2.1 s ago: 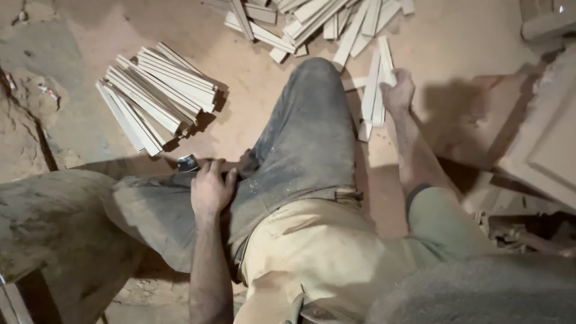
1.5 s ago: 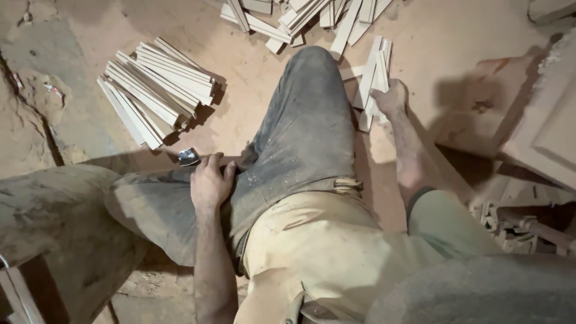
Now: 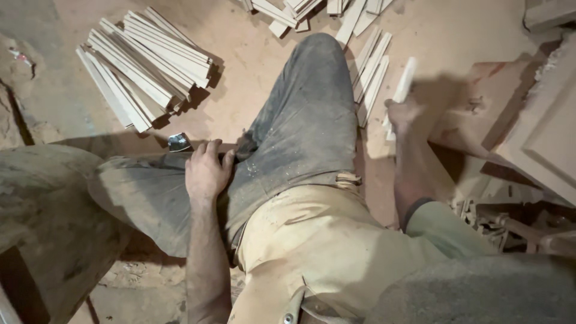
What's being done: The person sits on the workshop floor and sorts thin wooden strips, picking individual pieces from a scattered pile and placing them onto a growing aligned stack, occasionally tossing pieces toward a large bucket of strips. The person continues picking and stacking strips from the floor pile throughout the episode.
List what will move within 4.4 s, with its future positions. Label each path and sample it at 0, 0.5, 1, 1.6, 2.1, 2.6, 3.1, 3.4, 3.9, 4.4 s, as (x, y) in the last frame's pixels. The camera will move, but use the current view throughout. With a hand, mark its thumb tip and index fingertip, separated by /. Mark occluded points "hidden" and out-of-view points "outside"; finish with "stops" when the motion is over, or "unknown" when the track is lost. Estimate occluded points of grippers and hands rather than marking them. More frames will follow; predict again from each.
bundle of thin wooden strips: (401, 95) (379, 94) (373, 72) (364, 13) (174, 48) (181, 53) stops
left hand: (232, 153)/(219, 141) (232, 154)/(219, 143) (230, 153)/(216, 142) (240, 147)/(228, 141) (240, 150)/(229, 140) (238, 157)/(227, 147) (239, 155)/(226, 145) (236, 156)/(224, 148) (242, 156)/(230, 145) (233, 152)/(221, 142)
right hand: (385, 99)/(394, 101) (368, 97)/(383, 94) (360, 70)/(381, 66) (351, 43)/(367, 18) (175, 50)/(176, 5) (300, 30)/outside (329, 28)/(339, 21) (235, 24)/outside (350, 41)/(340, 34) (255, 35)/(244, 16)

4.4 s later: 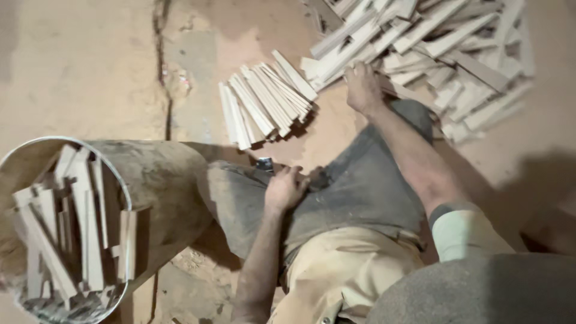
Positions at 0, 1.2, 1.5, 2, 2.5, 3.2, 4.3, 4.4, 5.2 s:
handful of flat wooden strips: (392, 86) (427, 87) (472, 95) hidden hidden hidden hidden hidden hidden
bundle of thin wooden strips: hidden hidden hidden hidden (491, 145) (465, 152) (493, 157) (487, 155) (451, 63)
left hand: (308, 180)/(299, 169) (326, 185)/(317, 173) (318, 183)/(310, 171) (308, 187)/(299, 174) (304, 185)/(296, 173) (308, 184)/(300, 172) stops
right hand: (354, 86)/(348, 69) (445, 91)/(441, 80) (488, 106)/(488, 91) (506, 145)/(530, 133) (463, 155)/(483, 145) (451, 171)/(471, 159) (470, 163)/(500, 157) (470, 161)/(491, 156) (440, 79)/(456, 68)

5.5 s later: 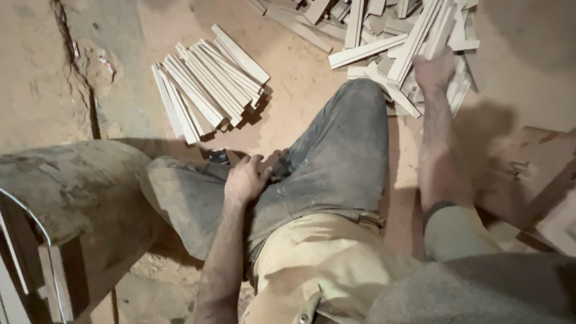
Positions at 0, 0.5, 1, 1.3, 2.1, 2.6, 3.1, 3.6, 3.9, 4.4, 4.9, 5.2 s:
bundle of thin wooden strips: (436, 40) (411, 33) (376, 36) (373, 43) (214, 54) (215, 68) stops
bundle of thin wooden strips: hidden hidden hidden hidden hidden (377, 43) (327, 22) outside (292, 1) (297, 9) outside outside
left hand: (270, 169)/(260, 158) (268, 169)/(258, 157) (272, 169)/(262, 157) (281, 168)/(271, 157) (295, 166)/(290, 153) (292, 168)/(283, 155) (287, 131)/(242, 143) (300, 142)/(249, 164) (303, 146)/(255, 167) (304, 144)/(256, 166) (306, 143)/(259, 166) (310, 142)/(263, 165)
right hand: (417, 54)/(434, 47) (399, 58)/(418, 45) (358, 54)/(369, 50) (370, 62)/(376, 52) (248, 60)/(253, 39) (350, 30)/(366, 30) (318, 43)/(330, 18) (327, 7)/outside (294, 17)/outside (296, 32)/(301, 19) (248, 3)/outside (274, 5)/outside

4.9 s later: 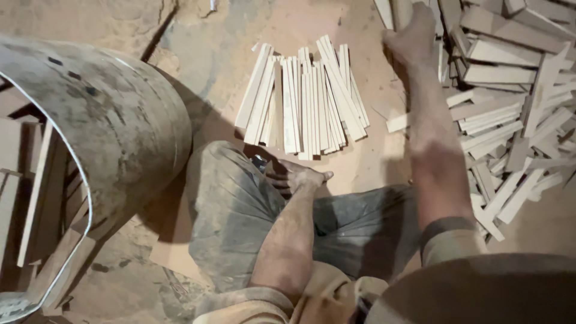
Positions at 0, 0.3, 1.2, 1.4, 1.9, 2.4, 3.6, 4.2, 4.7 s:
bundle of thin wooden strips: (402, 16) (402, 17) (411, 12) (412, 20) (394, 36) (402, 36) (348, 69) stops
bundle of thin wooden strips: hidden hidden hidden hidden hidden hidden hidden (427, 103) (394, 92)
right hand: (387, 24)/outside (401, 39)/(416, 23) (391, 0)/outside (398, 17)/(424, 7) (404, 56)/(403, 34) (406, 60)/(419, 39) (341, 73)/(353, 69) (408, 106)/(439, 105) (385, 109)/(403, 81)

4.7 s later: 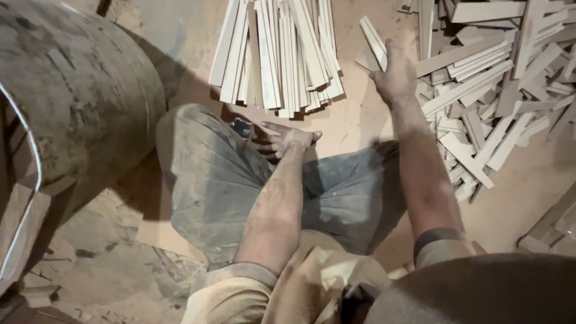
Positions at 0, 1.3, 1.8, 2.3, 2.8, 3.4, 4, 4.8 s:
bundle of thin wooden strips: (379, 52) (416, 52) (383, 89) (391, 90) (384, 90) (379, 90) (417, 66) (411, 70)
right hand: (371, 72)/(388, 39) (408, 70)/(425, 53) (390, 107)/(395, 92) (393, 101)/(402, 87) (385, 104)/(399, 84) (378, 104)/(392, 84) (410, 52)/(428, 55) (395, 67)/(427, 56)

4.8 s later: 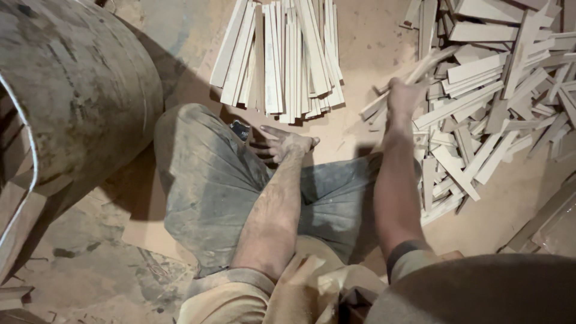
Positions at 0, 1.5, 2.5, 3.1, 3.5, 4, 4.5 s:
bundle of thin wooden strips: (407, 83) (323, 58) stops
small bunch of wooden strips: hidden hidden (393, 190) (393, 190) (390, 187) (406, 173) (394, 228)
left hand: (318, 139)/(255, 128) (315, 140)/(255, 130) (305, 153)/(304, 117) (302, 166)/(301, 135) (276, 180)/(276, 153) (226, 183)/(221, 168) (228, 178)/(220, 162)
right hand: (391, 78)/(421, 70) (409, 70)/(418, 61) (458, 148)/(466, 143) (404, 188)/(406, 188) (385, 196)/(400, 190) (402, 178)/(415, 171) (420, 223)/(422, 216)

